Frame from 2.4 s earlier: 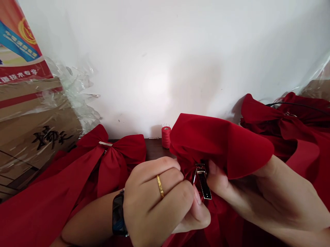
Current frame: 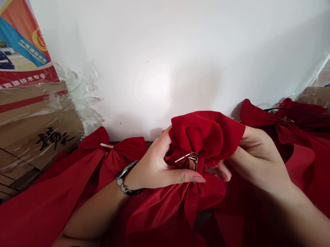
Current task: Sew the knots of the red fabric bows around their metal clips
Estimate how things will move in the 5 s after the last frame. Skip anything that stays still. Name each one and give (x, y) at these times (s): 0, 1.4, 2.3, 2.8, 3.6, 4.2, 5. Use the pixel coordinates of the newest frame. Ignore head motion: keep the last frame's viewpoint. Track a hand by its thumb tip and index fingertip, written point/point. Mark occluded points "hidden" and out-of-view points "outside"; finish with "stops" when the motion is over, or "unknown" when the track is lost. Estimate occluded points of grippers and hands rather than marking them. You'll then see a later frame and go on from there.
red fabric bow with metal clip: (195, 158) (193, 152) (195, 156) (203, 158) (194, 150) (198, 151) (197, 151)
sewing needle with red thread: (183, 158) (185, 146) (188, 158) (188, 156) (187, 152) (197, 154) (197, 156)
left hand: (206, 186)/(201, 135) (198, 163)/(197, 127) (199, 168)/(197, 143) (202, 169)/(205, 148) (194, 159)/(192, 138) (186, 155)/(192, 158) (186, 158)/(190, 166)
right hand: (217, 143)/(219, 158) (201, 147)/(209, 154) (198, 162)/(198, 154) (204, 163)/(206, 158) (198, 156)/(202, 153) (202, 157)/(209, 155) (200, 155)/(209, 160)

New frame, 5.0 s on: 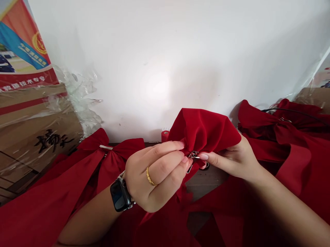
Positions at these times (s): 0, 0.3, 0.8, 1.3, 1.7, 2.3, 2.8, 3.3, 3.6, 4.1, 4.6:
red fabric bow with metal clip: (194, 152) (195, 152) (199, 150) (188, 141) (186, 142) (168, 132) (170, 133) (180, 135) (186, 142) (194, 152) (191, 148)
sewing needle with red thread: (194, 157) (195, 157) (200, 153) (193, 142) (195, 142) hidden hidden (196, 127) hidden hidden hidden
left hand: (184, 159)/(187, 167) (185, 162)/(187, 165) (195, 166)/(194, 162) (186, 143)/(186, 133) (189, 147)/(184, 128) (173, 135)/(165, 113) (176, 136)/(167, 115) (184, 137)/(179, 118) (190, 149)/(190, 127) (197, 164)/(197, 147) (192, 160)/(194, 132)
right hand: (198, 156)/(206, 161) (199, 155)/(209, 162) (202, 152)/(211, 157) (191, 145)/(200, 141) (194, 141)/(201, 136) (247, 138)/(248, 154) (267, 158)/(257, 166) (193, 129)/(194, 127) (193, 136)/(194, 137) (195, 149)/(205, 157) (207, 122)/(208, 130)

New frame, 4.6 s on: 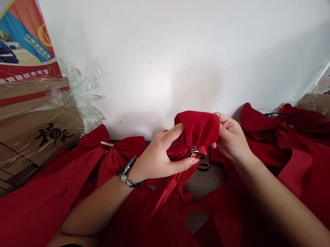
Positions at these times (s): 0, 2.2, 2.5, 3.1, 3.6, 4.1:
red fabric bow with metal clip: (194, 148) (191, 142) (191, 141) (194, 148) (194, 151) (195, 152)
left hand: (195, 159)/(199, 132) (186, 144)/(189, 137) (187, 144)/(189, 130) (189, 151)/(191, 132) (189, 154)/(192, 142) (191, 155)/(193, 144)

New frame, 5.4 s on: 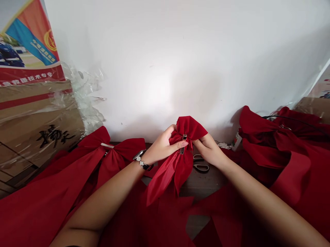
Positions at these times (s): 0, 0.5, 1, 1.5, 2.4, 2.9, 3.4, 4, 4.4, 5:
red fabric bow with metal clip: (185, 139) (186, 139) (190, 145) (182, 136) (177, 137) (174, 134) (177, 134) (181, 133) (183, 133) (184, 135)
sewing needle with red thread: hidden (196, 141) (194, 138) (192, 136) (215, 142) (216, 141) (216, 140) (188, 139) (186, 136) (187, 140)
left hand: (188, 141)/(185, 130) (188, 142)/(180, 133) (193, 151)/(185, 134) (186, 139)/(178, 133) (183, 141)/(177, 132) (177, 137)/(171, 134) (182, 137)/(178, 127) (178, 134)/(183, 125) (185, 135)/(182, 129) (186, 139)/(181, 135)
right hand: (190, 135)/(188, 141) (189, 136)/(190, 138) (198, 141)/(198, 145) (194, 137)/(193, 137) (221, 139)/(221, 144) unknown

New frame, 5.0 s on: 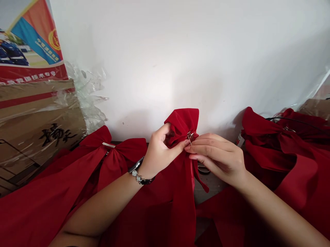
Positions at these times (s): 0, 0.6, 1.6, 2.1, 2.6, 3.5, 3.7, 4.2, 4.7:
red fabric bow with metal clip: (187, 136) (189, 140) (186, 139) (188, 140) (191, 140) (192, 137) (192, 137) (193, 139) (193, 142)
left hand: (189, 140)/(184, 136) (188, 143)/(182, 140) (184, 143)/(178, 140) (185, 144)/(182, 141) (188, 143)/(182, 142) (187, 142)/(184, 137) (187, 144)/(186, 136) (188, 145)/(188, 146) (187, 140)/(188, 139)
right hand: (191, 156)/(188, 154) (190, 158)/(187, 158) (198, 152)/(190, 146) (196, 149)/(197, 156) (197, 151)/(199, 159) (199, 148)/(200, 155) (199, 148)/(200, 154) (199, 147)/(202, 153) (189, 153)/(204, 143)

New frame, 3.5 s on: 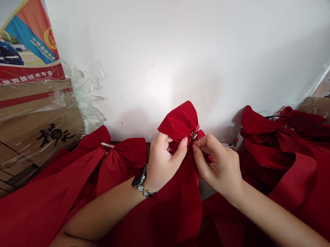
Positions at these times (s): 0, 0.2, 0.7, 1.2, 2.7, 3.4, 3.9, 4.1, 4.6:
red fabric bow with metal clip: (191, 136) (191, 137) (192, 138) (192, 141) (195, 157) (195, 160) (194, 153) (193, 152) (195, 156)
sewing needle with red thread: (193, 141) (193, 141) (194, 141) hidden (190, 158) (190, 160) (190, 151) hidden hidden
left hand: (186, 141)/(183, 136) (186, 143)/(185, 136) (187, 145)/(187, 146) (186, 139)/(187, 138) (195, 146)/(202, 138) (194, 145)/(200, 139) (198, 160)/(194, 134) (197, 158)/(192, 134) (200, 164)/(195, 139)
right hand: (198, 147)/(199, 154) (197, 147)/(199, 154) (198, 147)/(201, 152) (188, 152)/(203, 142) (200, 153)/(205, 152) (198, 152)/(208, 155) (196, 140)/(202, 148) (211, 125)/(208, 130) (203, 151)/(204, 147)

